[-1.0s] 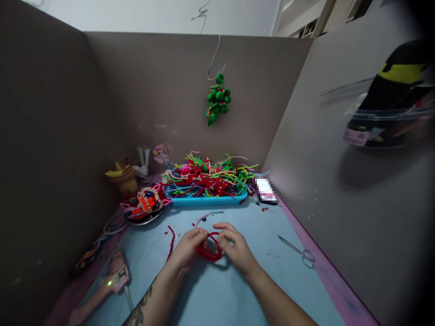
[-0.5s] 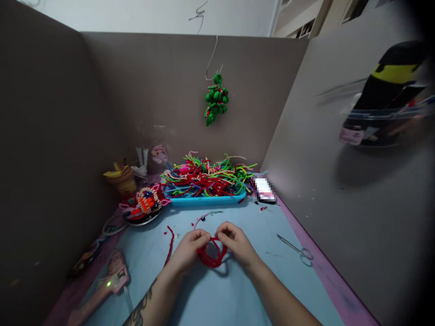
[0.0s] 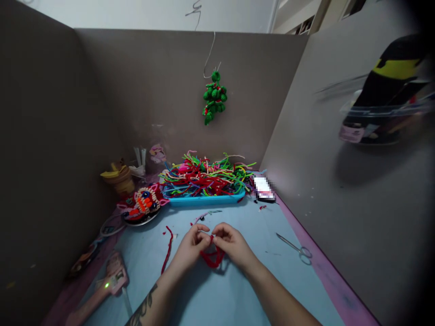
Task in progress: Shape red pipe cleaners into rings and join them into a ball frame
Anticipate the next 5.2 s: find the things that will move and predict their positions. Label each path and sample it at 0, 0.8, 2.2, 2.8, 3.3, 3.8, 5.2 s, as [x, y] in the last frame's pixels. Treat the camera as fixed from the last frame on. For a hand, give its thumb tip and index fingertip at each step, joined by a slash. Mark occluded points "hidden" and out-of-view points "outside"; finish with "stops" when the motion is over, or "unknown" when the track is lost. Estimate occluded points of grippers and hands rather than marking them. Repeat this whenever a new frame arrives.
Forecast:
red pipe cleaner ball frame: [212, 254] [211, 255] [214, 253] [218, 247] [217, 248] [216, 250] [214, 247]
left hand: [212, 236]/[209, 233] [213, 239]/[205, 237] [212, 239]/[209, 232] [206, 229]/[207, 232] [209, 231]/[205, 239] [209, 238]/[205, 242] [212, 237]/[205, 230]
right hand: [213, 239]/[213, 236] [214, 241]/[214, 243] [213, 233]/[217, 239] [219, 227]/[223, 233] [217, 229]/[222, 235] [217, 228]/[221, 235] [213, 244]/[208, 238]

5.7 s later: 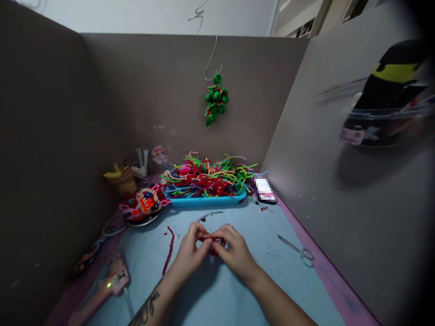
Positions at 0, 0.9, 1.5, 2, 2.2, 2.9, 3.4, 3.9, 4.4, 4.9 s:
red pipe cleaner ball frame: [215, 246] [215, 249] [216, 246] [221, 237] [217, 235] [213, 240] [209, 238] [207, 235] [203, 236] [204, 232]
left hand: [212, 240]/[206, 236] [212, 241]/[214, 239] [210, 233]/[211, 232] [211, 235]/[213, 240] [207, 231]/[208, 232] [206, 228]/[209, 232] [204, 228]/[204, 219] [211, 231]/[197, 217] [205, 229]/[196, 217] [201, 227]/[195, 215]
right hand: [214, 242]/[207, 238] [218, 239]/[217, 242] [218, 231]/[222, 240] [226, 223]/[225, 233] [224, 224]/[225, 228] [218, 229]/[213, 229] [217, 230]/[218, 233] [214, 233]/[216, 235] [211, 241]/[212, 243] [215, 236]/[215, 227]

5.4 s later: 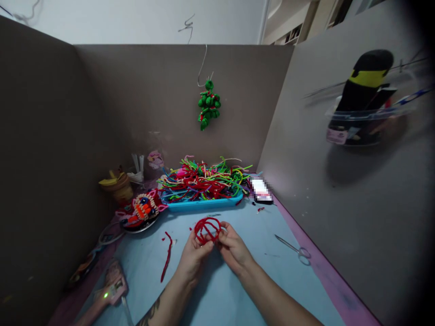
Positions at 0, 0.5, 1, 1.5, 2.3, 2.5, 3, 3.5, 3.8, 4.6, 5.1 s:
red pipe cleaner ball frame: [208, 231] [207, 231] [206, 233] [212, 234] [212, 253] [212, 258] [213, 268] [210, 264] [212, 263] [210, 243] [208, 239]
left hand: [215, 242]/[207, 225] [216, 243]/[207, 227] [214, 244]/[206, 227] [200, 237]/[205, 226] [208, 238]/[204, 248] [209, 240]/[204, 251] [215, 245]/[209, 244] [211, 240]/[208, 240] [210, 240]/[208, 238] [198, 230]/[201, 230] [203, 232]/[201, 225]
right hand: [218, 233]/[221, 225] [218, 233]/[221, 227] [218, 236]/[221, 227] [222, 237]/[227, 227] [215, 235]/[215, 233] [214, 239]/[215, 234] [210, 243]/[212, 249] [210, 248]/[212, 251] [212, 248]/[214, 251] [215, 232]/[216, 235] [219, 228]/[218, 224]

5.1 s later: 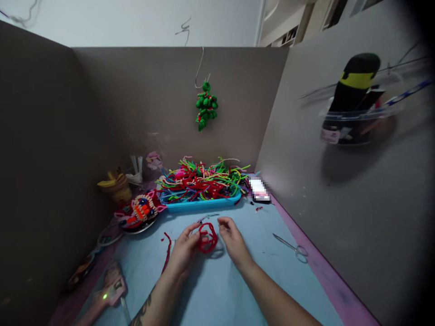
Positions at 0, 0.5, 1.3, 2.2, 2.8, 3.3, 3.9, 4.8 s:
red pipe cleaner ball frame: [207, 238] [206, 242] [207, 242] [207, 236] [209, 227] [203, 226] [208, 229] [209, 234]
left hand: [202, 232]/[199, 225] [206, 235]/[202, 221] [200, 233]/[198, 227] [197, 231]/[197, 227] [203, 232]/[206, 229] [197, 228]/[195, 228] [199, 229]/[202, 224] [190, 243]/[192, 243]
right hand: [218, 228]/[216, 224] [211, 243]/[207, 246] [209, 240]/[215, 244] [216, 229]/[214, 228] [216, 232]/[216, 228] [216, 237]/[218, 226] [213, 238]/[210, 241] [216, 238]/[214, 237]

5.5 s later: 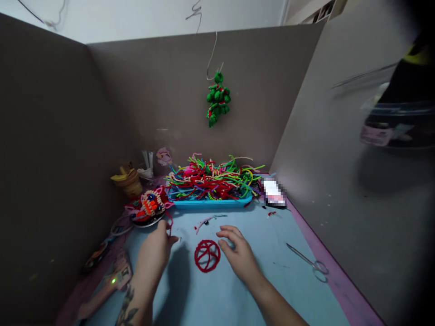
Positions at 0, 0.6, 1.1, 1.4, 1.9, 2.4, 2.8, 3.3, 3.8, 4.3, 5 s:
red pipe cleaner ball frame: [207, 255] [207, 255] [207, 255] [207, 255] [207, 255] [218, 245] [214, 228] [214, 237] stops
single red pipe cleaner: [171, 225] [226, 235] [232, 244] [234, 249] [236, 246] [236, 247] hidden hidden hidden hidden [234, 280]
left hand: [175, 238]/[173, 232] [225, 254]/[226, 250] [188, 262]/[185, 270] [205, 264]/[204, 254] [203, 238]/[201, 232] [220, 245]/[222, 239] [211, 237]/[211, 223] [210, 238]/[206, 219] [211, 242]/[209, 220] [209, 244]/[213, 227] [213, 245]/[213, 228]
right hand: [219, 241]/[216, 237] [224, 238]/[227, 238] [229, 234]/[229, 227] [224, 237]/[223, 235] [228, 234]/[229, 236] [227, 232]/[227, 233] [226, 235]/[222, 238] [223, 240]/[219, 243] [222, 241]/[218, 245] [219, 243]/[214, 243] [221, 241]/[217, 245]

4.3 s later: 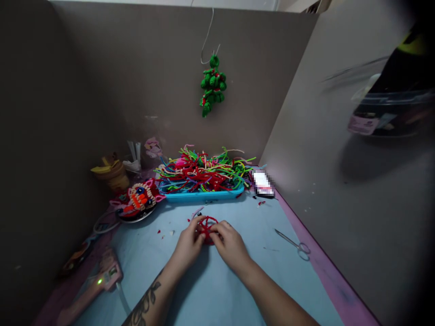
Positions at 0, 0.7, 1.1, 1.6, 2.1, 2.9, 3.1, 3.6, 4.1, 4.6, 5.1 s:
left hand: [203, 235]/[206, 218] [208, 235]/[207, 219] [207, 235]/[205, 217] [206, 233]/[205, 215] [208, 235]/[205, 216] [209, 233]/[199, 213] stops

